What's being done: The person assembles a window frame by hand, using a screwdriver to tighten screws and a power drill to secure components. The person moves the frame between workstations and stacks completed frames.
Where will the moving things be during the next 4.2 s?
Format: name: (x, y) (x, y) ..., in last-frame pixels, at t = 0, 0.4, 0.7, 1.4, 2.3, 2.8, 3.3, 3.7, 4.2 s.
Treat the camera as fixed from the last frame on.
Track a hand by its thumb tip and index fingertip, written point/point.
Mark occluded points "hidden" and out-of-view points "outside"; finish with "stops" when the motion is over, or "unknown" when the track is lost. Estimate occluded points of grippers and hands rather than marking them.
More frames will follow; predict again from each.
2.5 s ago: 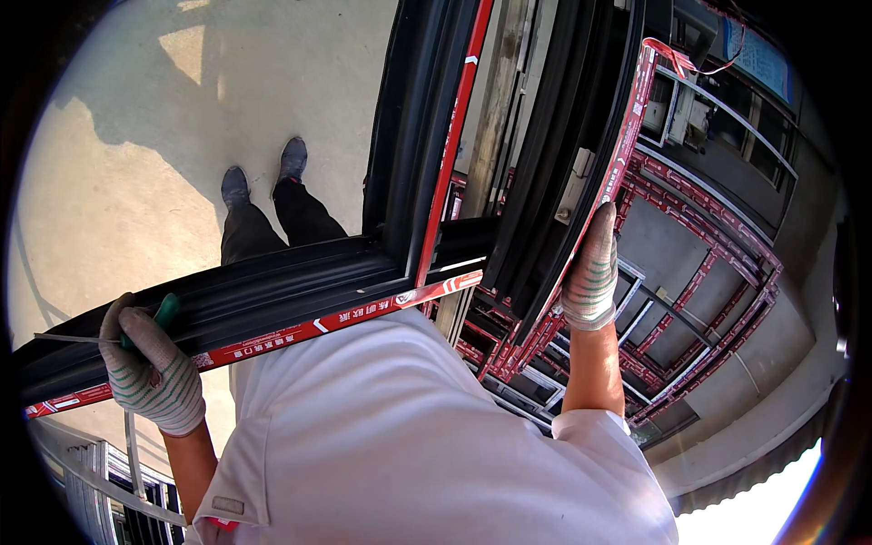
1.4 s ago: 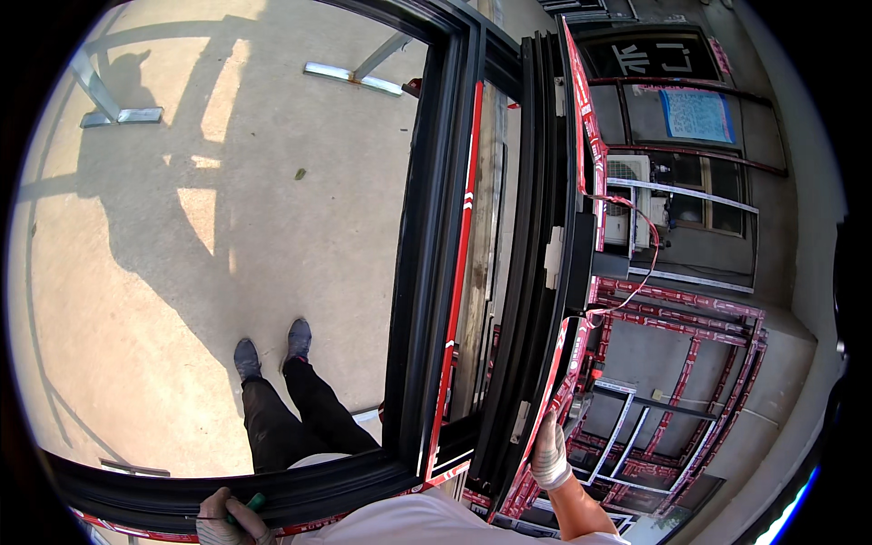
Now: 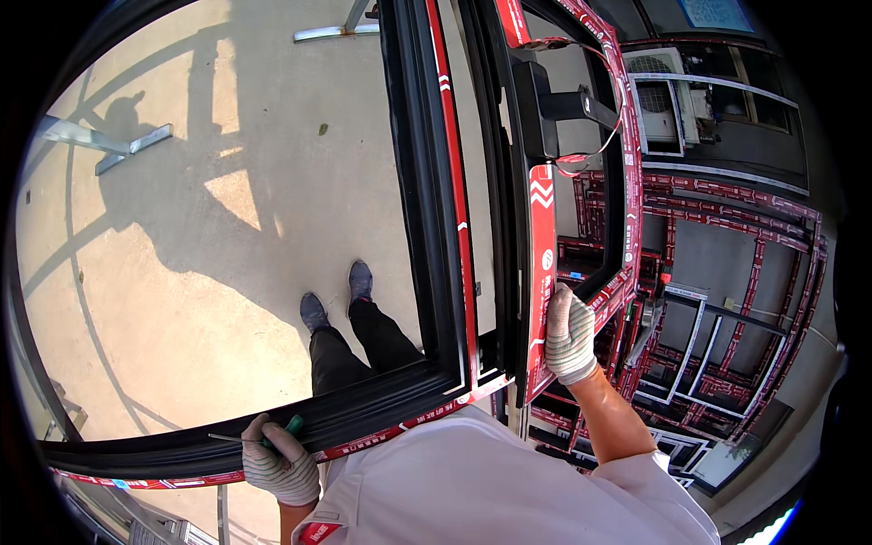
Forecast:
green T-handle hex screwdriver: (279, 433) (274, 431) (272, 425) (270, 425) (274, 409) (266, 407) (252, 398) (229, 390) (401, 476)
red-taped window sash with black handle: (570, 170) (550, 172) (548, 156) (537, 155) (546, 169) (570, 179) stops
left hand: (265, 425)/(263, 417) (259, 421)/(258, 411) (262, 418)/(258, 410) (262, 415)/(259, 410) (264, 402)/(261, 394) (263, 401)/(259, 391) (249, 395)/(241, 387) (227, 388)/(223, 369) (415, 470)/(401, 464)
right hand: (556, 285)/(542, 312) (510, 274)/(505, 284) (528, 236)/(547, 211) (496, 117)/(515, 118) (517, 183)/(504, 176) (489, 289)/(496, 294) (459, 325)/(506, 291) (419, 439)/(439, 419) (452, 494)/(452, 477)

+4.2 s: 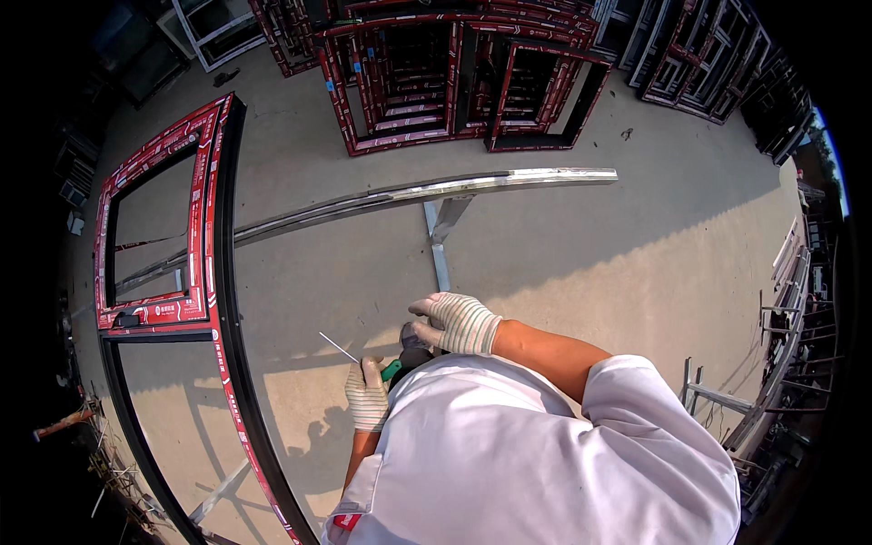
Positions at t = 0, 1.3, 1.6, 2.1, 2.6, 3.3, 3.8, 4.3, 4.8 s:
green T-handle hex screwdriver: (386, 371) (640, 253) (639, 238) (655, 226) (641, 127) (612, 113) (515, 70) (459, 66) (385, 64)
left hand: (367, 359)/(378, 363) (591, 228)/(580, 230) (589, 197)/(579, 198) (640, 107)/(638, 115) (760, 74)/(764, 76) (712, 10)/(714, 8) outside outside unknown
right hand: (417, 328)/(418, 309) (646, 257)/(641, 263) (645, 239)/(640, 248) (656, 223)/(653, 235) (642, 124)/(641, 133) (613, 111)/(615, 120) (517, 67)/(521, 74) (463, 62)/(467, 66) (388, 60)/(392, 61)

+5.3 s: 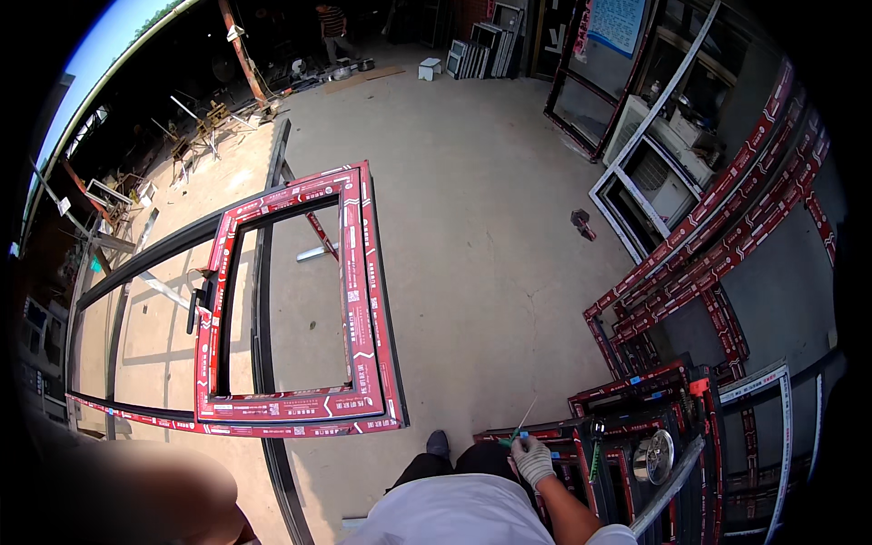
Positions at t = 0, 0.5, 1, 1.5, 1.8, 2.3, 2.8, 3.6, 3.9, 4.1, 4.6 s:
green T-handle hex screwdriver: (516, 436) (526, 369) (550, 260) (577, 300) (531, 210) (389, 156) (316, 177) (312, 202) (309, 200) (304, 203) (299, 202)
red-taped window sash with black handle: (286, 300) (286, 300) (286, 300) (302, 270) (308, 253) (300, 243) (299, 250) (304, 288) (306, 297) (308, 300) (306, 292)
left hand: (80, 470)/(69, 450) (191, 199)/(193, 174) (324, 279)/(308, 297) (351, 254)/(332, 274) (360, 219)/(340, 236) (362, 217)/(342, 235) (348, 222)/(343, 234) (345, 326)/(347, 335) (343, 354)/(349, 362) stops
right hand: (514, 440)/(519, 444) (529, 366)/(530, 376) (553, 257)/(553, 266) (576, 293)/(579, 301) (531, 207)/(535, 214) (391, 152)/(395, 159) (321, 171)/(320, 177) (315, 195)/(309, 199) (313, 194)/(306, 199) (306, 196)/(300, 201) (301, 195)/(296, 200)

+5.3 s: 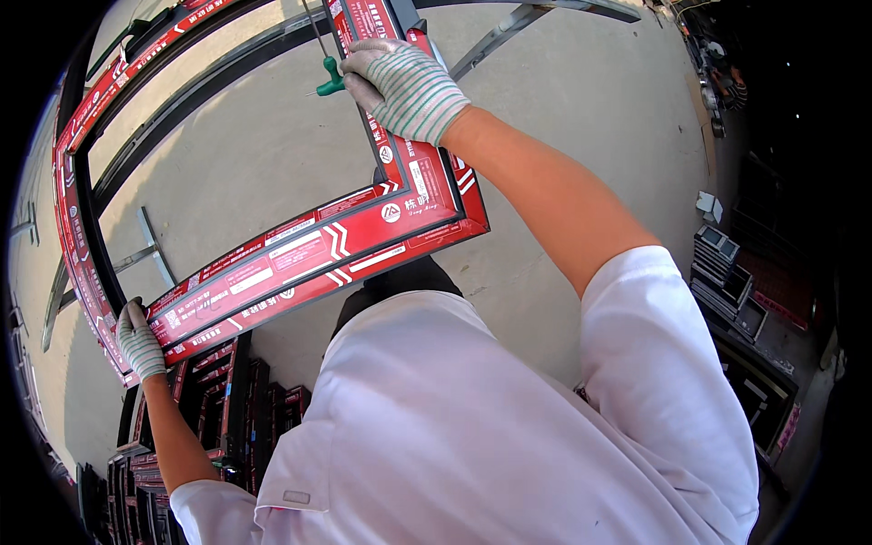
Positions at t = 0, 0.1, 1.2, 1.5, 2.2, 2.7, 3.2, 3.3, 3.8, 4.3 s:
green T-handle hex screwdriver: (332, 78) (332, 78) (336, 75) (348, 71) (391, 57) (401, 50) (397, 54) stops
red-taped window sash with black handle: (232, 157) (237, 157) (238, 152) (220, 170) (197, 200) (192, 189) (189, 192) stops
left hand: (132, 303)/(138, 298) (131, 302)/(137, 298) (130, 300)/(137, 296) (138, 301)/(143, 299) (184, 272)/(185, 272) stops
right hand: (350, 84)/(351, 69) (348, 82)/(349, 68) (365, 73)/(352, 71) (363, 74)/(359, 59) (406, 60)/(390, 47) (416, 55)/(402, 43) (411, 56)/(397, 42) stops

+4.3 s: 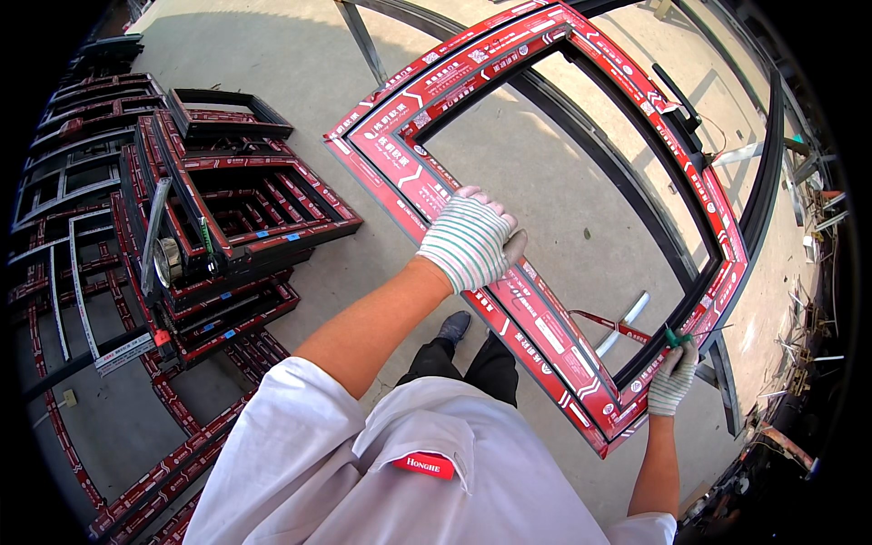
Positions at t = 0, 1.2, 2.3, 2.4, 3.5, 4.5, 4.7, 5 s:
red-taped window sash with black handle: (561, 204) (624, 270) (651, 322) (651, 323) (647, 325) (581, 237) stops
left hand: (516, 238)/(502, 233) (498, 214)/(489, 206) (547, 403)/(577, 409) (550, 407)/(580, 411) (564, 430)/(592, 430) (553, 406)/(558, 399) (467, 301)/(489, 299) (371, 181)/(381, 173)

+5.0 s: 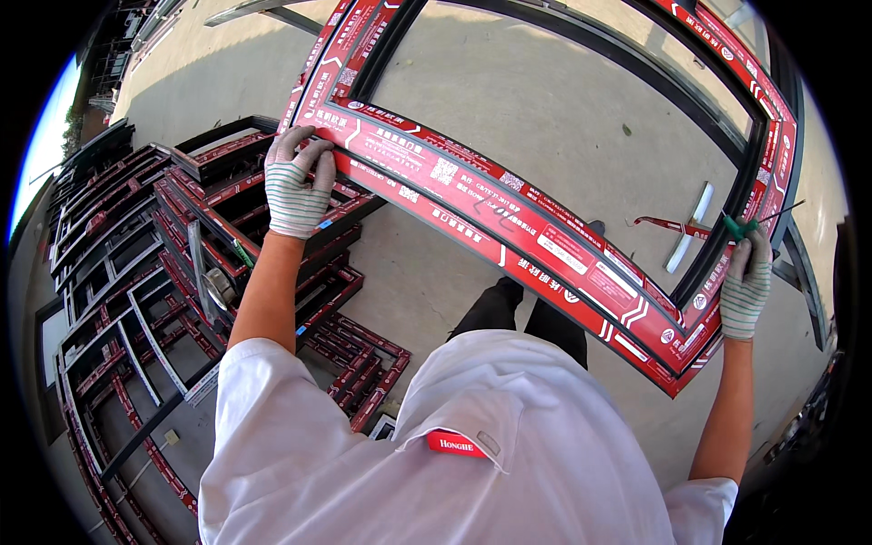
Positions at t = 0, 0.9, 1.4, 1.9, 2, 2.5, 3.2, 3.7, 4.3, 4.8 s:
green T-handle hex screwdriver: (741, 229) (737, 224) (735, 222) (725, 210) (724, 211) (722, 214) (722, 210) (722, 209) (700, 212) (707, 230)
red-taped window sash with black handle: (561, 123) (585, 135) (649, 180) (665, 169) (669, 158) (668, 129) (661, 125) (673, 134) (700, 137) (703, 129)
left hand: (328, 156)/(330, 144) (300, 148)/(303, 135) (503, 264)/(524, 257) (627, 366)/(647, 359) (630, 369)/(647, 361) (631, 368)/(644, 360) (634, 367)/(650, 360) (633, 363)/(650, 359) (617, 352)/(643, 358) (620, 355)/(647, 359)
right hand: (745, 243)/(748, 226) (739, 236)/(742, 222) (744, 238)/(745, 230) (728, 228)/(734, 217) (726, 229)/(734, 217) (724, 231)/(730, 220) (725, 229)/(733, 219) (724, 227)/(728, 221) (701, 229)/(706, 227) (708, 247)/(714, 244)

